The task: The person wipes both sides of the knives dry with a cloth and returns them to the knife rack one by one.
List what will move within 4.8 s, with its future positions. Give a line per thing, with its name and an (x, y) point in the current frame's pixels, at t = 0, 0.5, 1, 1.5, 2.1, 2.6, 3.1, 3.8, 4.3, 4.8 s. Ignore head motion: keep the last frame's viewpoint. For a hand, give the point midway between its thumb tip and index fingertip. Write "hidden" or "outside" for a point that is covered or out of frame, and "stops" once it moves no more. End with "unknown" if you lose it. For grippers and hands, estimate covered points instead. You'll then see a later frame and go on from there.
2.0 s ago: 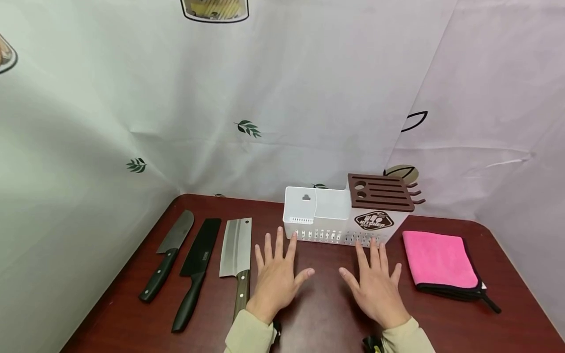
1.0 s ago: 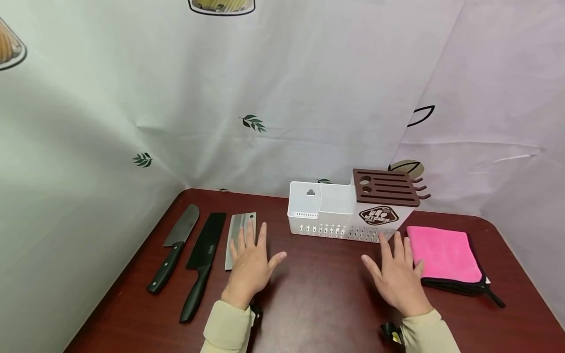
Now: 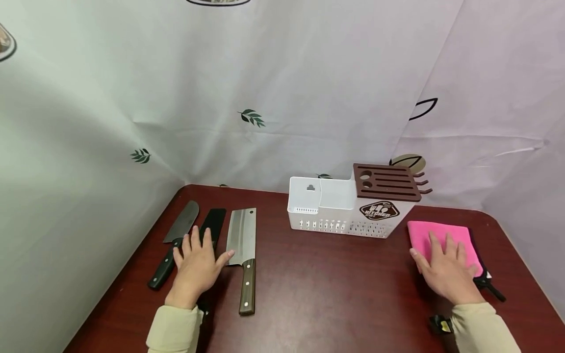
steel knife with black riveted handle: (177, 241) (177, 241) (177, 241) (180, 238) (180, 239) (179, 239) (182, 236) (184, 233) (195, 225) (205, 222)
left hand: (212, 242) (185, 246) (163, 252) (162, 269) (160, 267) (162, 266) (165, 261) (164, 257) (174, 250) (185, 249)
right hand: (422, 241) (434, 240) (440, 239) (457, 239) (465, 240) (455, 240) (437, 241) (427, 248) stops

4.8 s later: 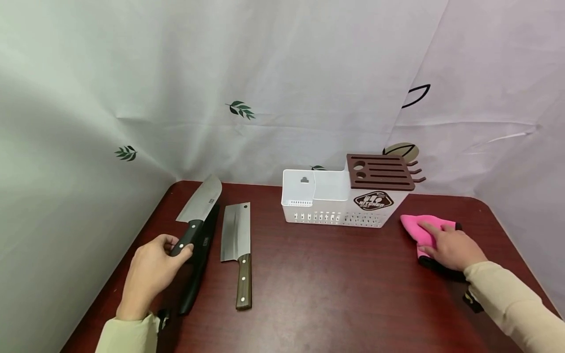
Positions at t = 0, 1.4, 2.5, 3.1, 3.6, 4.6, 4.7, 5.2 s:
steel knife with black riveted handle: (195, 222) (235, 229) (267, 240) (288, 253) (306, 262) (293, 282) (294, 282) (302, 278)
pink cloth with black trim: (427, 233) (426, 227) (404, 233) (376, 234) (349, 236) (321, 253) (322, 253) (332, 250)
left hand: (177, 248) (213, 257) (246, 266) (266, 279) (283, 286) (295, 289) (298, 288) (299, 286)
right hand: (421, 239) (431, 232) (406, 238) (380, 245) (353, 251) (314, 277) (313, 276) (325, 266)

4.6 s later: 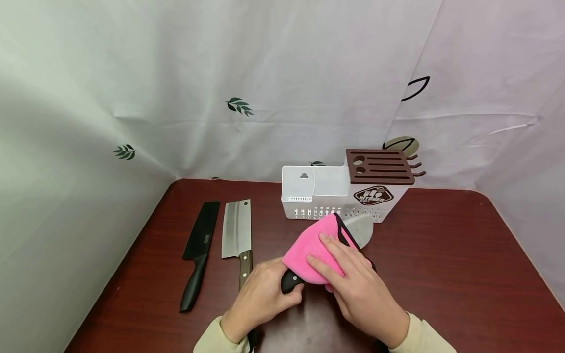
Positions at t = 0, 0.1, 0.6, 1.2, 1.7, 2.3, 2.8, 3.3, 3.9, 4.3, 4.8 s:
steel knife with black riveted handle: (294, 278) (295, 279) (302, 274) (318, 260) (319, 259) (313, 254) (313, 254) (311, 258) (304, 265) (305, 265) (313, 263)
pink cloth with black trim: (320, 249) (322, 249) (332, 246) (352, 233) (361, 233) (359, 237) (351, 241) (342, 243) (333, 241) (332, 240) (336, 237)
right hand: (314, 273) (313, 272) (325, 262) (347, 246) (361, 246) (359, 250) (351, 256) (339, 261) (325, 258) (322, 253) (327, 253)

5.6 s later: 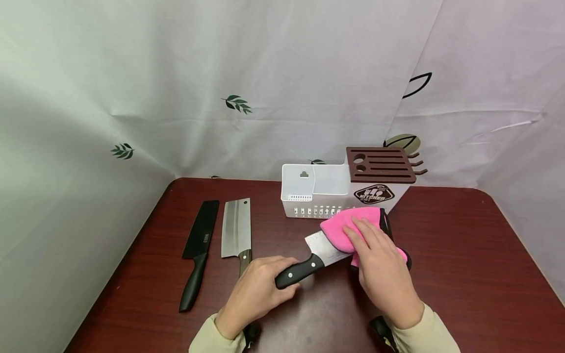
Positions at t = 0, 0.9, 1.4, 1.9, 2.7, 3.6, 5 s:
steel knife with black riveted handle: (318, 260) (317, 259) (315, 256) (314, 254) (313, 255) (313, 255) (310, 245)
pink cloth with black trim: (354, 229) (360, 228) (363, 227) (360, 232) (351, 235) (372, 220) (362, 222)
left hand: (295, 280) (293, 279) (292, 278) (291, 276) (292, 277) (285, 277) (283, 266)
right hand: (351, 241) (359, 241) (362, 242) (358, 248) (350, 251) (369, 232) (364, 236)

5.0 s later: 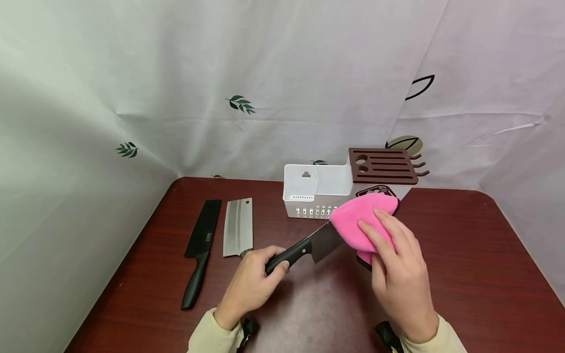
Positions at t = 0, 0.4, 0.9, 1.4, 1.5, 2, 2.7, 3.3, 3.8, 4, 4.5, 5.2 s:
steel knife with black riveted handle: (312, 244) (305, 248) (294, 257) (295, 259) (296, 258) (305, 252) (315, 249) (315, 248) (314, 248) (314, 248) (313, 246) (309, 242)
pink cloth with black trim: (364, 222) (341, 234) (329, 242) (329, 244) (330, 243) (336, 240) (349, 230) (359, 227) (367, 225) (369, 226) (368, 229) (352, 243)
right hand: (366, 236) (337, 251) (321, 264) (320, 265) (320, 264) (323, 256) (337, 244) (355, 237) (362, 234) (365, 234) (364, 239) (343, 256)

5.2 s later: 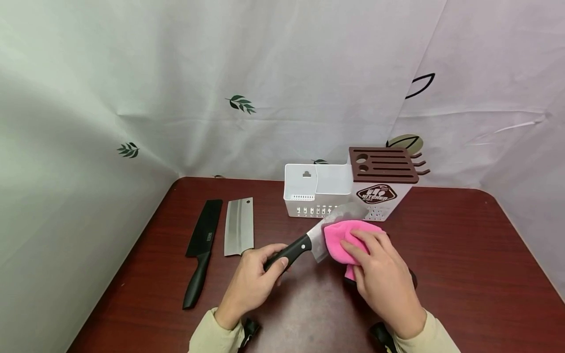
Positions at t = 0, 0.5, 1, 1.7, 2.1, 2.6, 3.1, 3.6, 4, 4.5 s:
pink cloth with black trim: (352, 242) (342, 246) (339, 242) (347, 234) (356, 229) (364, 225) (366, 224) (365, 226) (358, 232) (344, 244)
right hand: (343, 255) (333, 260) (329, 255) (341, 243) (351, 238) (358, 234) (363, 232) (360, 235) (354, 243) (340, 257)

